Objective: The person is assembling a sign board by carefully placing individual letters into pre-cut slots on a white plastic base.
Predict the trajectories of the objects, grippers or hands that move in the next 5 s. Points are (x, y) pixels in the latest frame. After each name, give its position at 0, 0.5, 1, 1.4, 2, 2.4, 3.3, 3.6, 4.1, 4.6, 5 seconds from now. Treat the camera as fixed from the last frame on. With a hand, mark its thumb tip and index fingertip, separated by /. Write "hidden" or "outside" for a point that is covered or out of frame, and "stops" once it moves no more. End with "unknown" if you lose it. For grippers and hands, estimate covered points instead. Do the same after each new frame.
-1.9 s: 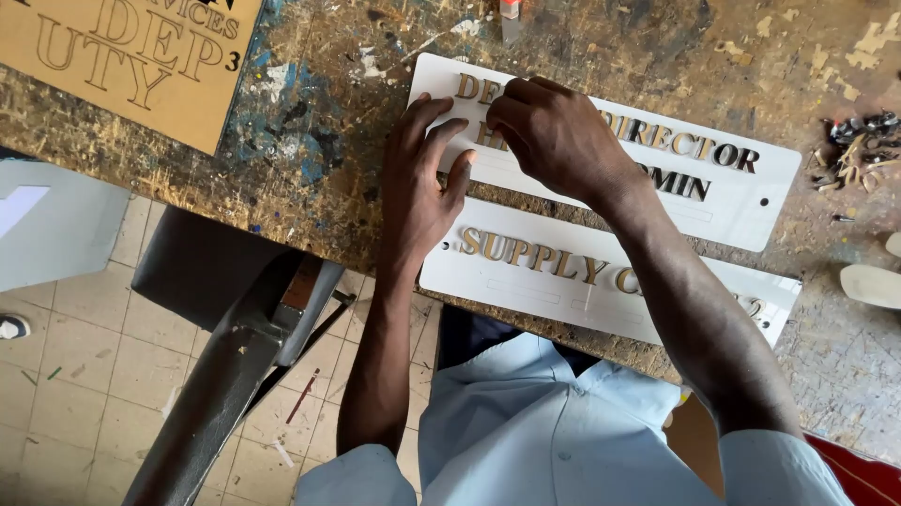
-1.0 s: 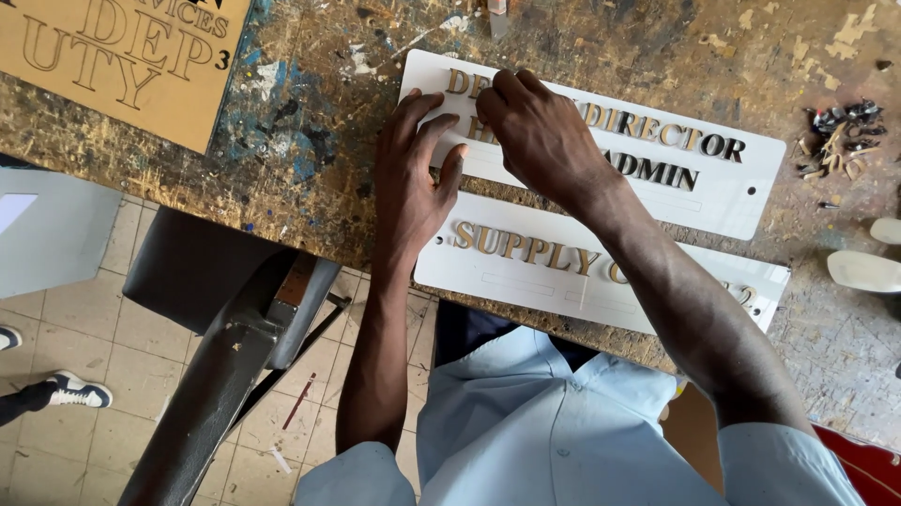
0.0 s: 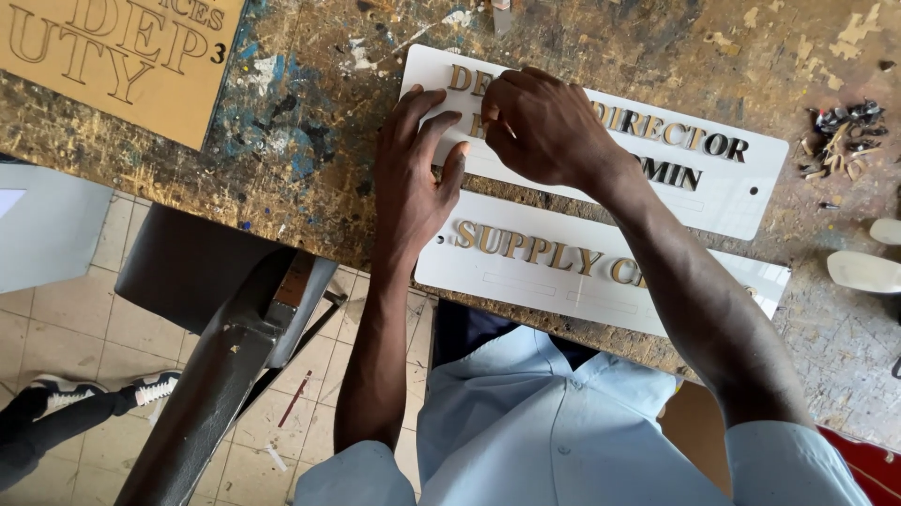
brown backing paper of letter H: (480, 125) (480, 122) (485, 122) (515, 129) (899, 133) hidden hidden hidden hidden hidden hidden
left hand: (461, 141)/(459, 119) (462, 140)/(459, 120) (462, 141)/(458, 120) (462, 141)/(459, 121) (480, 138)/(468, 116) (472, 138)/(468, 121) (462, 137)/(460, 118) stops
right hand: (496, 117)/(491, 122) (490, 106)/(483, 113) (490, 118)/(486, 122) (516, 125)/(513, 125) (883, 134)/outside (759, 142)/(755, 134) (514, 115)/(505, 118) (520, 116)/(504, 121) (524, 106)/(502, 119) (507, 118)/(498, 106) (500, 113)/(498, 114)

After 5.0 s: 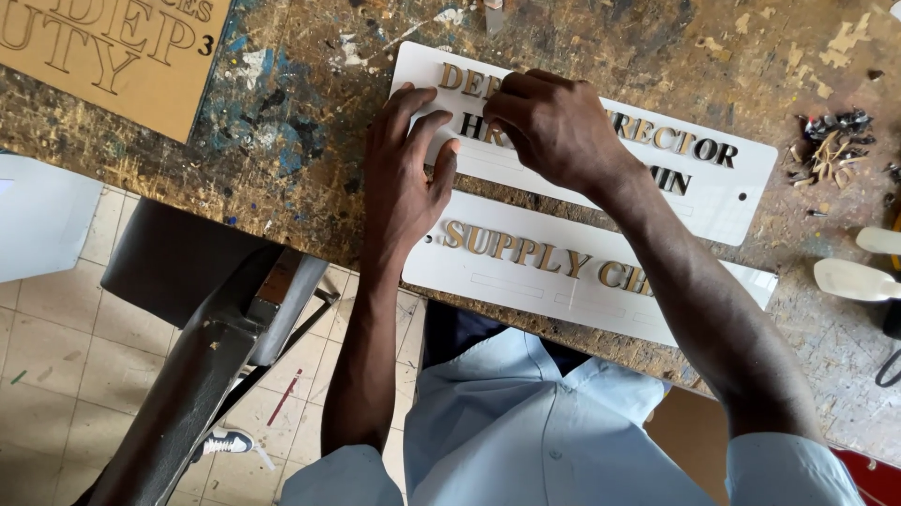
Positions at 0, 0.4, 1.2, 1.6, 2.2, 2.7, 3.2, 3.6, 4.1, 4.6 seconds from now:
brown backing paper of letter R: (494, 131) (493, 129) (888, 151) hidden hidden hidden hidden hidden hidden hidden
brown backing paper of letter D: (449, 76) (449, 76) (449, 76) (449, 76) (449, 76) (449, 76) (446, 78) (446, 76) (443, 78) (585, 89)
left hand: (453, 139)/(450, 121) (452, 139)/(450, 120) (475, 143)/(464, 123) (471, 142)/(463, 122) (454, 137)/(442, 101) (449, 138)/(438, 104) (451, 139)/(441, 106) (450, 138)/(439, 104) (448, 137)/(438, 105) (449, 136)/(445, 110)
right hand: (493, 116)/(491, 118) (516, 110)/(502, 114) (877, 167)/(878, 160) (871, 177)/(858, 163) (506, 119)/(510, 120) (445, 54)/(458, 65) (455, 50)/(461, 63) (465, 58)/(461, 63) (455, 53)/(454, 61) (588, 84)/(586, 89)

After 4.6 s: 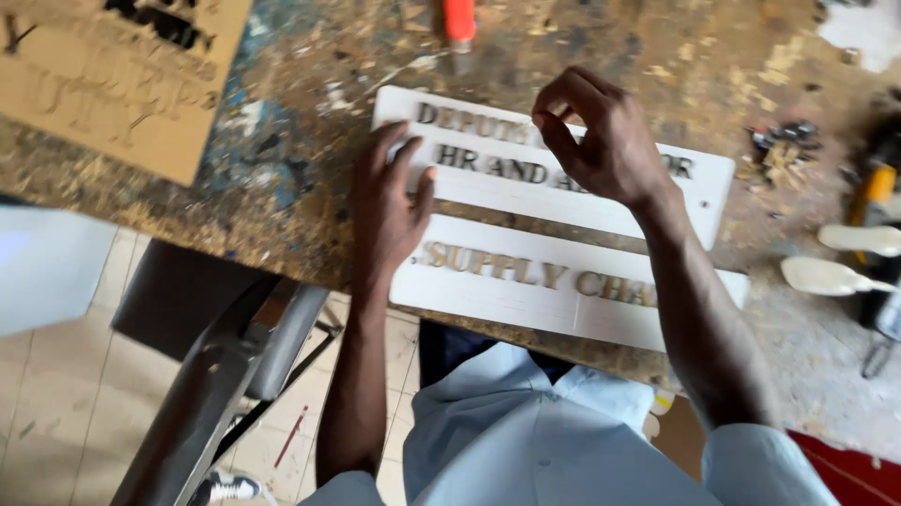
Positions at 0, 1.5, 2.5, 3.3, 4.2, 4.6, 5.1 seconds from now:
brown backing paper of letter D: (539, 118) (728, 237) stops
right hand: (544, 114)/(542, 118) (443, 113)/(446, 106) (433, 104)/(444, 110) (441, 109)/(445, 112) (439, 108)/(445, 110) (456, 101)/(448, 109) (454, 109)/(451, 108)

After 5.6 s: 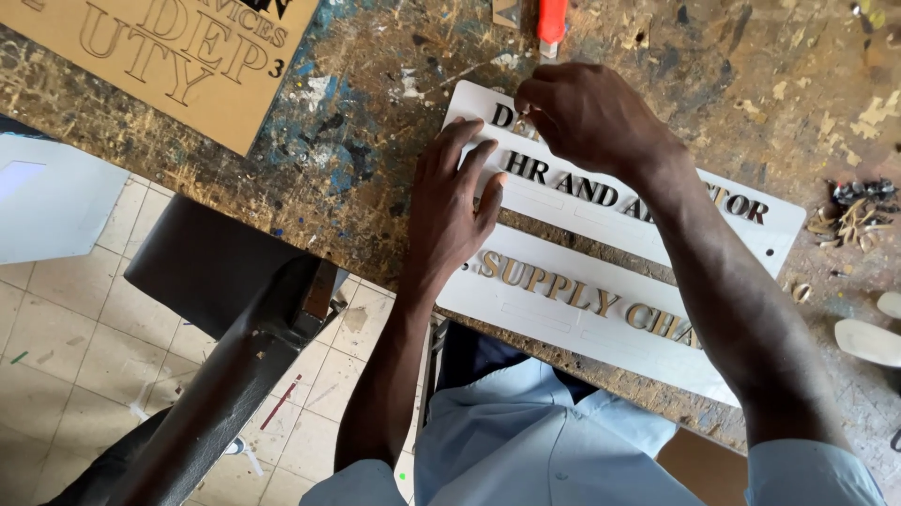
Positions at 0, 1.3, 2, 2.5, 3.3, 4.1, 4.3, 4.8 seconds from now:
brown backing paper of letter E: (524, 112) (551, 118) outside (882, 219) hidden hidden hidden hidden
left hand: (501, 172)/(495, 146) (499, 175)/(494, 146) (518, 185)/(508, 157) (517, 185)/(503, 153) (499, 173)/(492, 144) stops
right hand: (520, 111)/(522, 108) (560, 117)/(553, 118) outside/(889, 232) (880, 221)/(890, 226) (544, 115)/(539, 117) (537, 123)/(541, 124) (537, 123)/(541, 123) (547, 121)/(545, 123)

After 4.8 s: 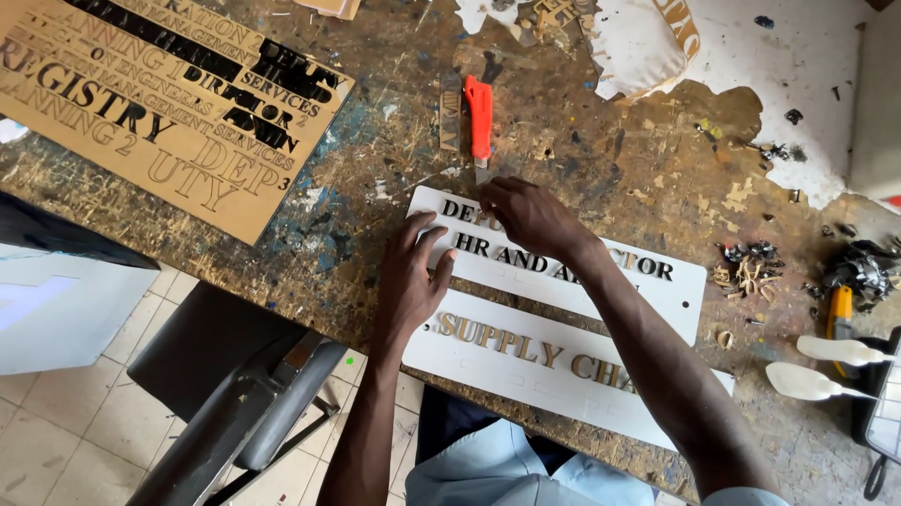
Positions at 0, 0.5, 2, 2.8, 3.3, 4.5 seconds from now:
brown backing paper of letter P: (481, 216) (481, 216) (483, 215) (481, 214) (481, 216) (734, 250)
right hand: (488, 212)/(486, 213) (482, 211)/(481, 211) (488, 210)/(480, 211) (485, 212)/(485, 213) (484, 213)/(486, 216) (736, 262)/(737, 252)

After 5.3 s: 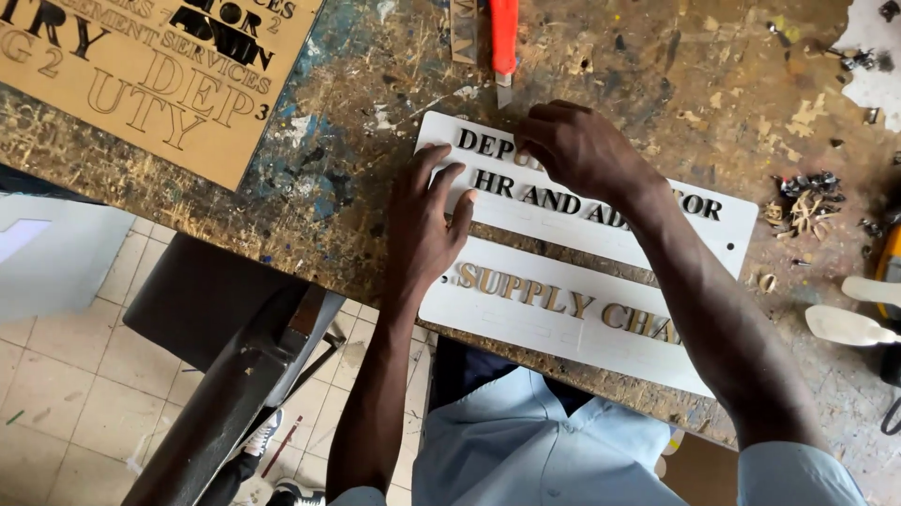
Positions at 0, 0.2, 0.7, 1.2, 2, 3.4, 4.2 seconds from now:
brown backing paper of letter U: (522, 155) (522, 155) (522, 155) (522, 155) (522, 151) (747, 165) hidden
right hand: (530, 148)/(528, 152) (528, 148)/(526, 149) (527, 141)/(523, 147) (536, 147)/(534, 146) (524, 145)/(519, 149) (748, 162)/(751, 161) (704, 187)/(701, 184)

